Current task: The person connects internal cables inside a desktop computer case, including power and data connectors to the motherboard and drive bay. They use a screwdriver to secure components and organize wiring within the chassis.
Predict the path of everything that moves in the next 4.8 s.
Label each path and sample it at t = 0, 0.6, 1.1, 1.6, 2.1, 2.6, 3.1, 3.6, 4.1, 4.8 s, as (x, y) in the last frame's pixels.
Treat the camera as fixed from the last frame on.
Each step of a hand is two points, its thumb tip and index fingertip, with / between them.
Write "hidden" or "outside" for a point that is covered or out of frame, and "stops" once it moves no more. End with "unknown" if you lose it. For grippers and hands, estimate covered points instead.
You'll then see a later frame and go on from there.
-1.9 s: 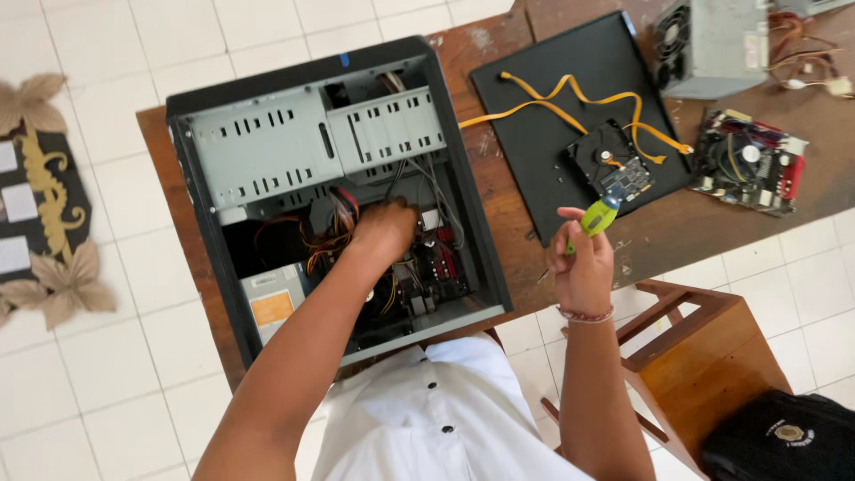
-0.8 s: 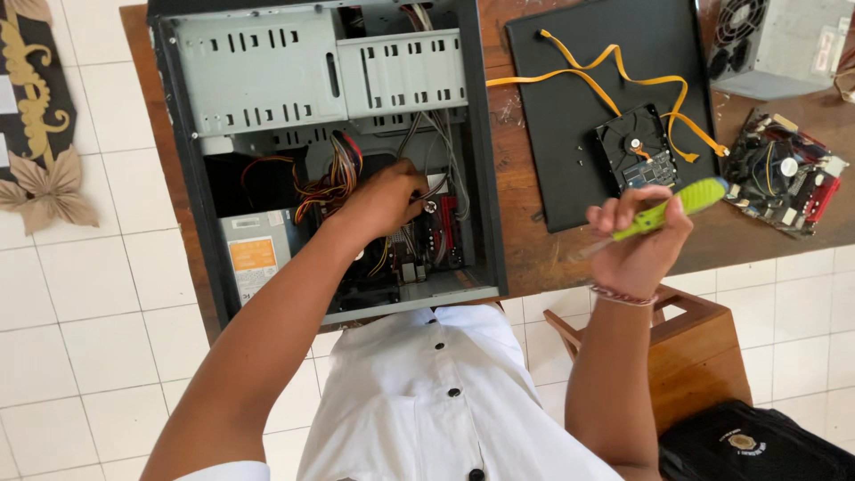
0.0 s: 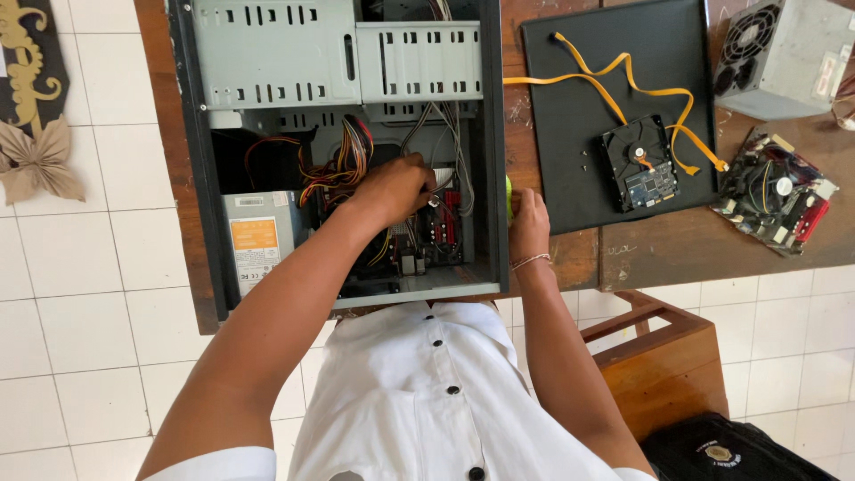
white-striped ribbon cable: (413, 134) (416, 141) (410, 168) (384, 178) (381, 177) (403, 158) (422, 153) (410, 149) (429, 153) (439, 149)
dark multicolored cable with black connector: hidden hidden hidden hidden (423, 170) (448, 137) (465, 130) hidden hidden hidden
left hand: (428, 198)/(426, 193) (432, 191)/(434, 189) (399, 194)/(394, 188) (377, 205)/(367, 209) (374, 204)/(367, 201) (388, 198)/(401, 196) (417, 186)/(423, 165) (403, 172)/(408, 159) (419, 174)/(418, 160) (431, 156)/(434, 154)
right hand: (506, 212)/(513, 195) (553, 175)/(546, 168) (456, 201)/(446, 184) (437, 192)/(438, 199) (425, 186)/(425, 165) (513, 130)/(476, 101) (524, 118)/(493, 93) (453, 210)/(435, 205) (413, 209)/(427, 209) (451, 221)/(449, 216)

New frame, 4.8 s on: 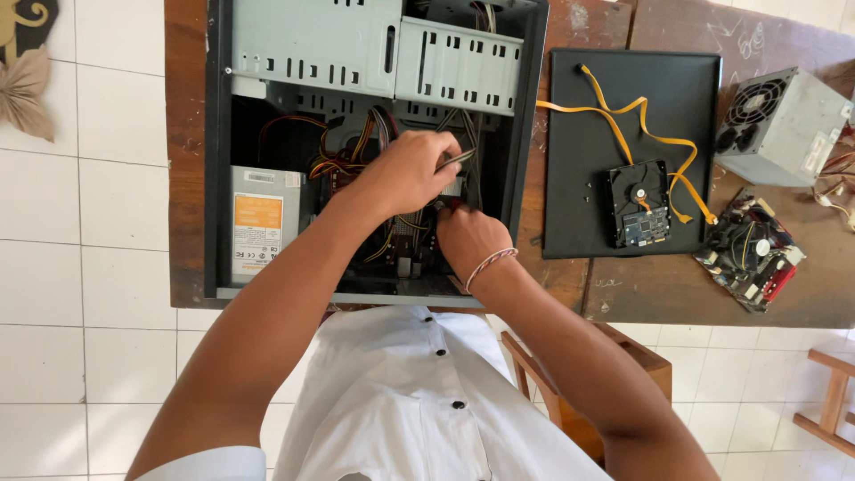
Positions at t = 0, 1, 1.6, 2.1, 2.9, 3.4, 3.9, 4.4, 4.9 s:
white-striped ribbon cable: (460, 158) (472, 172) (483, 175) (484, 176) (480, 181) (480, 183) (479, 181) hidden hidden
left hand: (455, 164)/(457, 163) (436, 189)/(436, 163) (399, 301)/(374, 277) (394, 299)/(369, 274) (425, 290)/(405, 273) (424, 291)/(400, 269) (420, 289)/(399, 265) (428, 287)/(386, 267) (418, 289)/(375, 269)
right hand: (456, 230)/(454, 225) (429, 247)/(428, 235) (424, 253)/(426, 257) (423, 249)/(426, 254) (423, 244)/(426, 254) (422, 249)/(427, 258) (420, 251)/(429, 259) (424, 250)/(429, 254) (416, 249)/(424, 249)

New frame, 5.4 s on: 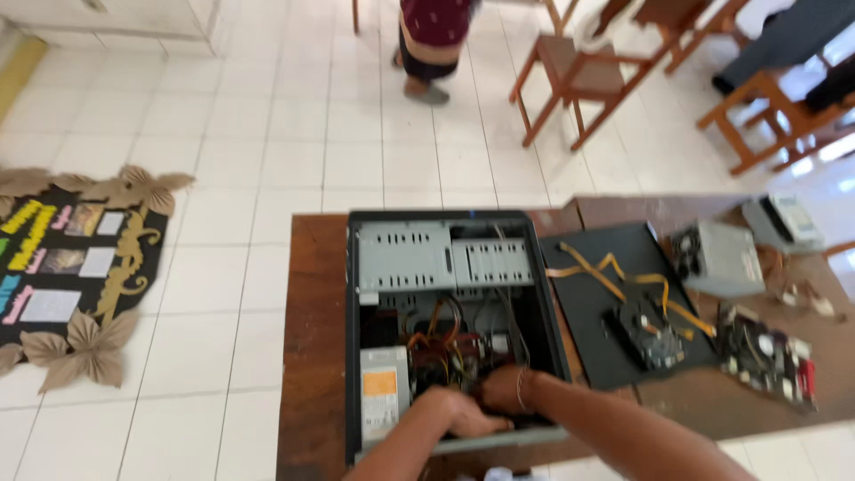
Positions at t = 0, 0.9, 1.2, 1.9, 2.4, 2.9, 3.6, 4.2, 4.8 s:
left hand: (516, 426)/(477, 425) (515, 432)/(487, 426) (518, 431)/(490, 424) (520, 424)/(490, 422) (523, 425)/(490, 422) (522, 422)/(489, 422) (526, 426)/(488, 429) (520, 433)/(491, 426) (504, 428)/(500, 424)
right hand: (491, 408)/(493, 406) (490, 409)/(492, 417) (493, 413)/(496, 421) (489, 417)/(494, 424) (489, 418)/(495, 426) (490, 418)/(495, 427) (493, 420)/(497, 429) (500, 402)/(501, 401) (509, 385)/(514, 385)

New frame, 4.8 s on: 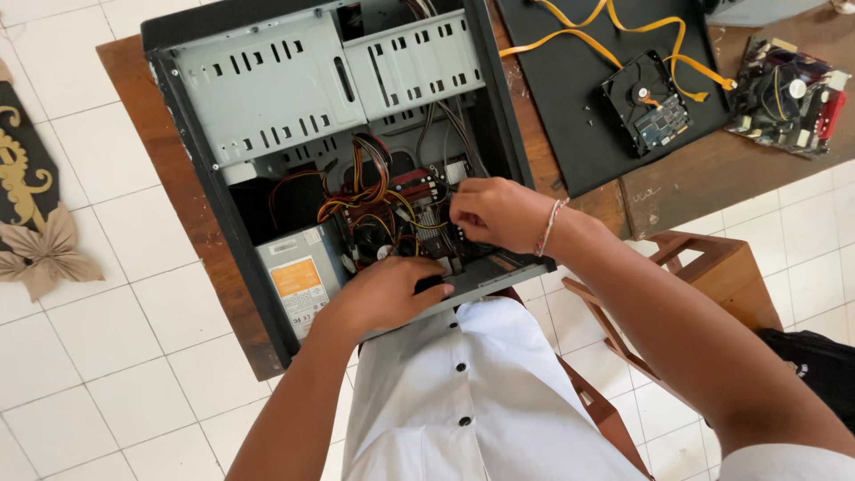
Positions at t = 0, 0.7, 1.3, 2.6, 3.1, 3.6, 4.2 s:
white-striped ribbon cable: (468, 144) (471, 154) (458, 187) (409, 217) (473, 175) (448, 198) (469, 182)
dark multicolored cable with black connector: hidden hidden (457, 206) (428, 296) (494, 226) (501, 154) (511, 150)
left hand: (449, 286)/(451, 272) (439, 295)/(433, 283) (437, 294)/(435, 278) (381, 243)/(391, 220) (471, 192)/(462, 180) (487, 235)/(476, 246) (464, 205)/(459, 200)
right hand: (460, 223)/(465, 220) (461, 237)/(463, 248) (491, 164)/(468, 170) (424, 289)/(407, 280) (528, 230)/(514, 215) (549, 153)/(532, 140) (544, 182)/(531, 157)

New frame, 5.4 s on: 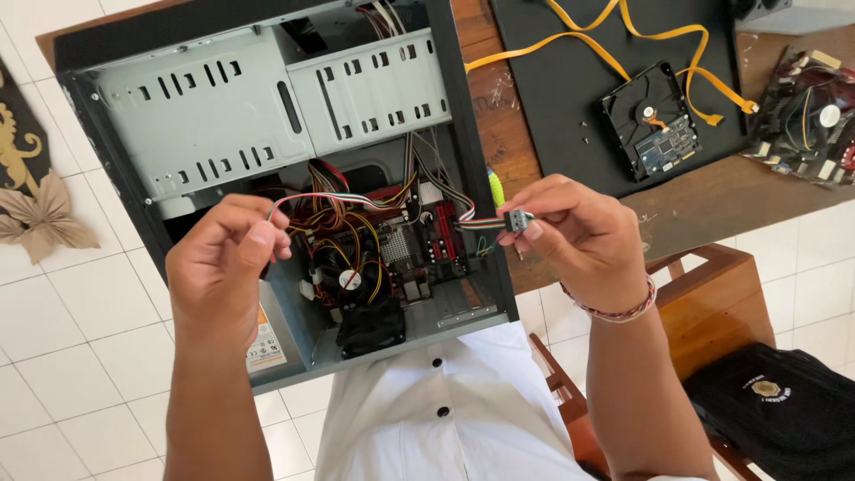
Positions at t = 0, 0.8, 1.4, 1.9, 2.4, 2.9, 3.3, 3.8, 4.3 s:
white-striped ribbon cable: (334, 196) (348, 248) (410, 220) (414, 158) (411, 243) (382, 207) (361, 181) (363, 168) (368, 170)
dark multicolored cable with black connector: (482, 223) (501, 208) (482, 193) (431, 219) (393, 144) (385, 136) hidden hidden hidden
left hand: (266, 226)/(276, 240) (343, 266)/(346, 278) (417, 230)/(416, 222) (450, 229)/(444, 211) (422, 310)/(408, 287) (434, 283)/(432, 250) (373, 237)/(374, 246) (411, 234)/(409, 237) (447, 223)/(445, 221)
right hand: (529, 224)/(520, 218) (549, 205)/(539, 196) (535, 217)/(514, 187) (451, 217)/(437, 200) (397, 196)/(399, 184) (394, 192)/(388, 169) (448, 219)/(441, 213) (508, 214)/(506, 210) (549, 308)/(539, 307)

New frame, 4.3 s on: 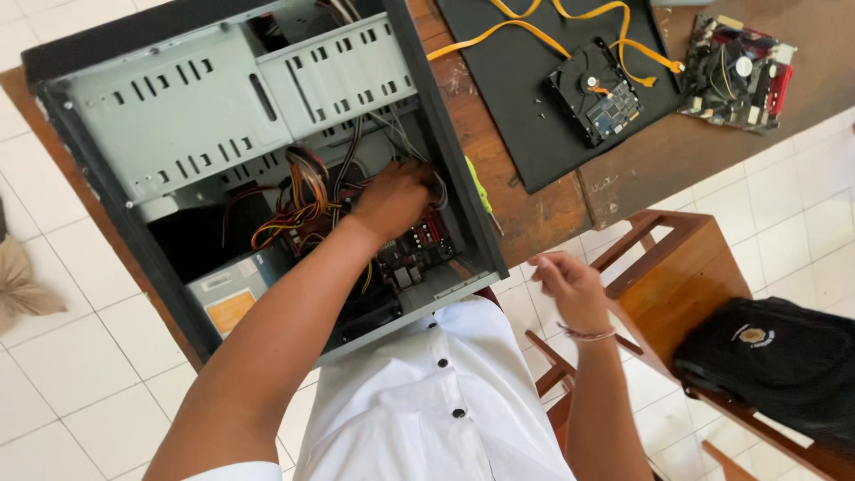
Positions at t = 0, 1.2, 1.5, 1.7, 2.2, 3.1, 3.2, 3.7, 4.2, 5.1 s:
white-striped ribbon cable: (350, 158) (362, 147) stops
left hand: (433, 199)/(430, 198) (438, 203)/(437, 203) (437, 204)/(438, 205) (436, 205)/(440, 205) (435, 205)/(437, 208) (439, 208)/(438, 206) (439, 208)/(438, 206) (445, 209)/(442, 209) (440, 209)/(448, 207) (419, 199)/(427, 197)
right hand: (543, 262)/(533, 263) (532, 225)/(507, 218) (522, 226)/(500, 219) (522, 227)/(500, 219) (522, 228)/(498, 221) (519, 230)/(500, 223) (518, 230)/(499, 223) (520, 231)/(499, 222) (516, 226)/(498, 220) (515, 225)/(496, 220)

